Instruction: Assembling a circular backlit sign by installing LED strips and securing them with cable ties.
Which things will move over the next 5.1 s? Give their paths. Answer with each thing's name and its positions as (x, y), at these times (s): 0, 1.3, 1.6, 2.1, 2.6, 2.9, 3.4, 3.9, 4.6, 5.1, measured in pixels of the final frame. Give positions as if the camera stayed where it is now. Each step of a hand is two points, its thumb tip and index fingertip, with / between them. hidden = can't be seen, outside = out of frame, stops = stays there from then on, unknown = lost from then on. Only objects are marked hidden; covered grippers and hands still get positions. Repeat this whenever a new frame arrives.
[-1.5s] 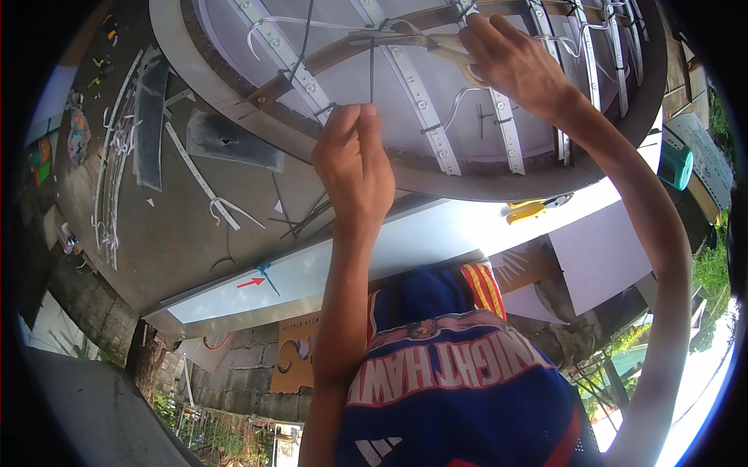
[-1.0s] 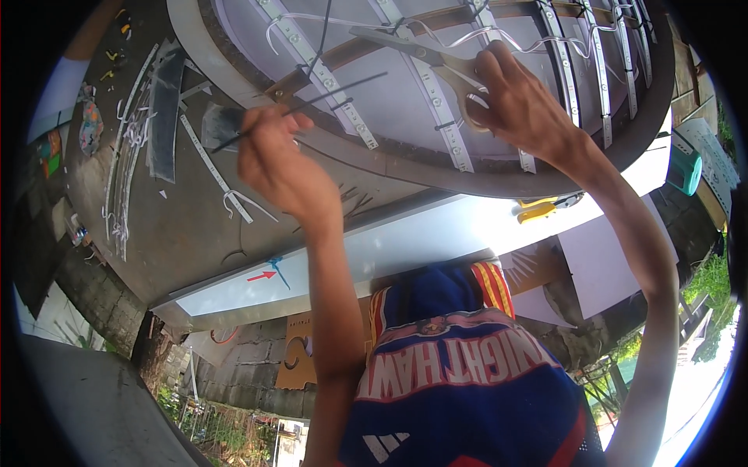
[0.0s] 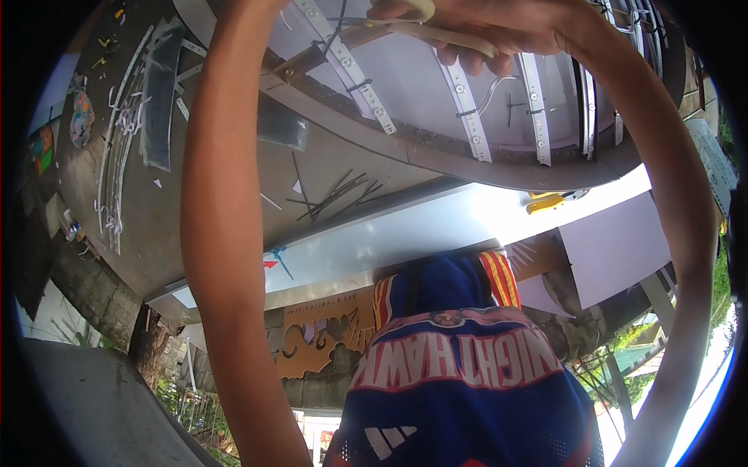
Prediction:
cream-handled scissors: (403, 26) (430, 60) (523, 191) (533, 183) (499, 94) (475, 69) (507, 40) (499, 25) (479, 27) (474, 52)
black cable tie tails: hidden hidden (230, 221) (295, 167) hidden hidden hidden hidden hidden hidden
right hand: outside/(389, 35) (429, 75)/(437, 93) (517, 231)/(501, 221) (511, 221)/(521, 212) (515, 96)/(472, 104) (488, 74)/(442, 72) (538, 37)/(488, 57) (535, 14)/(487, 34) (483, 16)/(463, 33) (498, 96)/(468, 86)

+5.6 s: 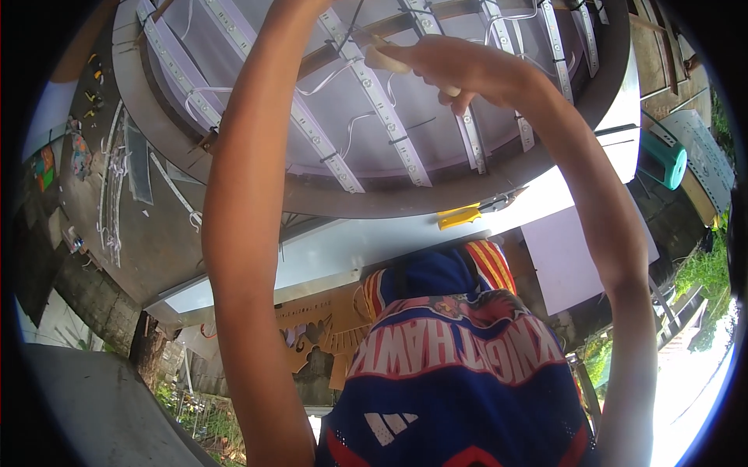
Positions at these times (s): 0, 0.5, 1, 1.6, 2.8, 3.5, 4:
cream-handled scissors: (376, 55) (427, 50) (455, 41) (421, 42) (486, 46) (488, 13) (487, 8)
black cable tie tails: (354, 18) hidden hidden hidden outside hidden hidden
right hand: (389, 65)/(399, 61) outside/(377, 39) outside/(399, 36) (419, 70)/(403, 60) (489, 62)/(480, 34) (514, 4)/(487, 20) outside/(484, 11)

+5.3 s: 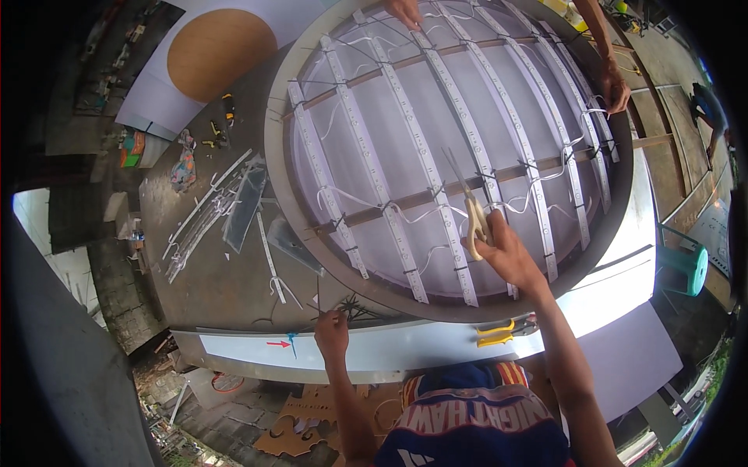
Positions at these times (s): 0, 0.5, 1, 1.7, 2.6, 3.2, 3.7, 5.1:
cream-handled scissors: (471, 208) (367, 116) (353, 99) (356, 99) (358, 82) (317, 124) (311, 113) (383, 102)
bunch of black cable tie tails: hidden (313, 82) (315, 78) (317, 78) hidden hidden hidden (273, 65)
left hand: (343, 311)/(339, 314) (316, 128)/(306, 122) (312, 65)/(317, 74) (306, 60)/(312, 71) (248, 66)/(259, 75) (269, 87)/(265, 100) (273, 84)/(267, 92) (287, 59)/(288, 63)
right hand: (468, 240)/(486, 232) (367, 143)/(392, 125) (352, 127)/(377, 106) (372, 118)/(370, 112) (366, 112)/(376, 96) (322, 148)/(345, 126) (319, 134)/(339, 126) (381, 132)/(405, 117)

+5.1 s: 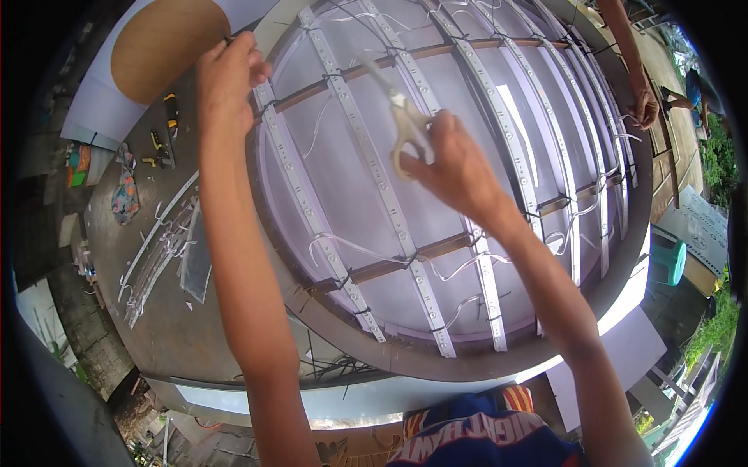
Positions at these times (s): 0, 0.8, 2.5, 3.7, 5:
cream-handled scissors: (402, 107) (405, 65) (463, 59) (509, 55) (510, 48)
bunch of black cable tie tails: (231, 41) (349, 3) outside outside outside
left hand: (254, 32)/(253, 41) (353, 8)/(340, 21) outside/(401, 3) outside outside/(472, 0)
right hand: (402, 153)/(432, 131) (403, 100)/(439, 76) (458, 95)/(491, 76) (504, 89)/(530, 79) (514, 71)/(523, 70)

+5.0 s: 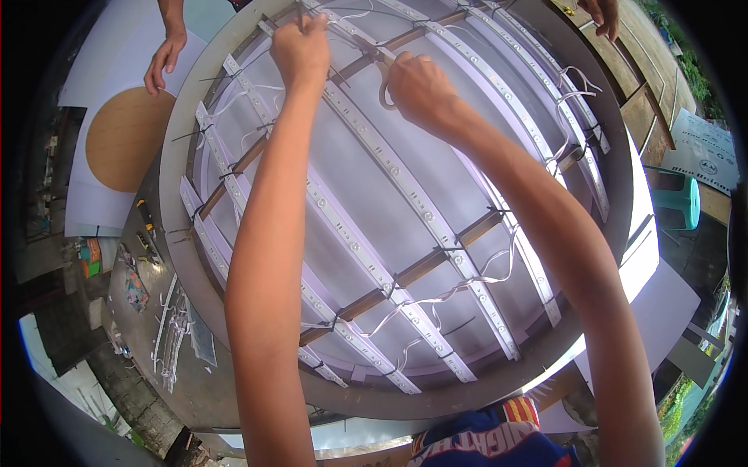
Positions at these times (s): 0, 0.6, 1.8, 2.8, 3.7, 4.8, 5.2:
cream-handled scissors: (383, 58) (434, 54) (441, 45) (486, 34) (476, 20) (646, 337) (663, 390)
bunch of black cable tie tails: (292, 21) (329, 9) outside outside outside (310, 412) (318, 396)
left hand: (321, 17)/(318, 31) (355, 2)/(358, 18) outside outside outside (280, 413)/(289, 420) (298, 403)/(304, 393)
right hand: (397, 82)/(410, 74) (432, 89)/(469, 68) (450, 71)/(469, 60) (488, 65)/(517, 43) (477, 45)/(494, 31) (637, 352)/(627, 341) (655, 405)/(650, 391)

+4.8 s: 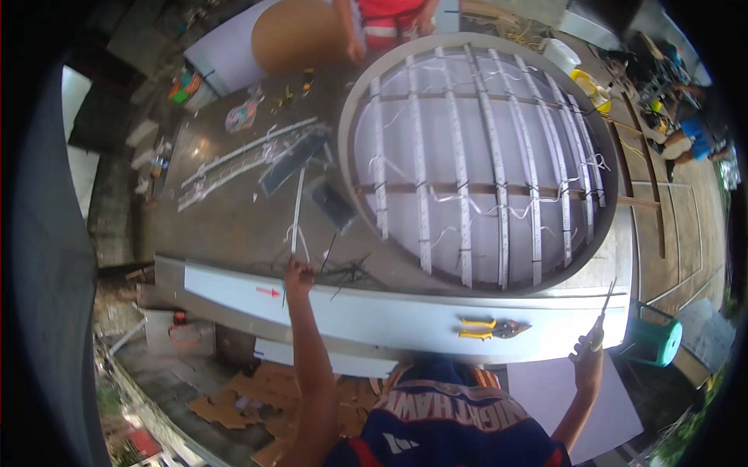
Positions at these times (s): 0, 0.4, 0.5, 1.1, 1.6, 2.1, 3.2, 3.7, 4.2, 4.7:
cream-handled scissors: (600, 325) (608, 401) (603, 414) (625, 255) (613, 165) (583, 139) (581, 131) stops
bunch of black cable tie tails: (313, 271) (325, 269) (344, 258) hidden hidden hidden hidden hidden hidden hidden
left hand: (287, 258)/(289, 268) (306, 263)/(317, 261) (309, 272)/(319, 270) (417, 244)/(411, 239) (599, 117)/(596, 113) (597, 100)/(587, 91) (597, 96)/(589, 96) (598, 98)/(591, 98) (594, 92)/(587, 94) (596, 97)/(589, 94)
right hand: (591, 330)/(583, 329) (598, 411)/(593, 407) (594, 417)/(589, 411) (618, 269)/(619, 278) (608, 175)/(618, 184) (583, 140)/(587, 152) (584, 130)/(579, 145) (586, 132)/(576, 133) stops

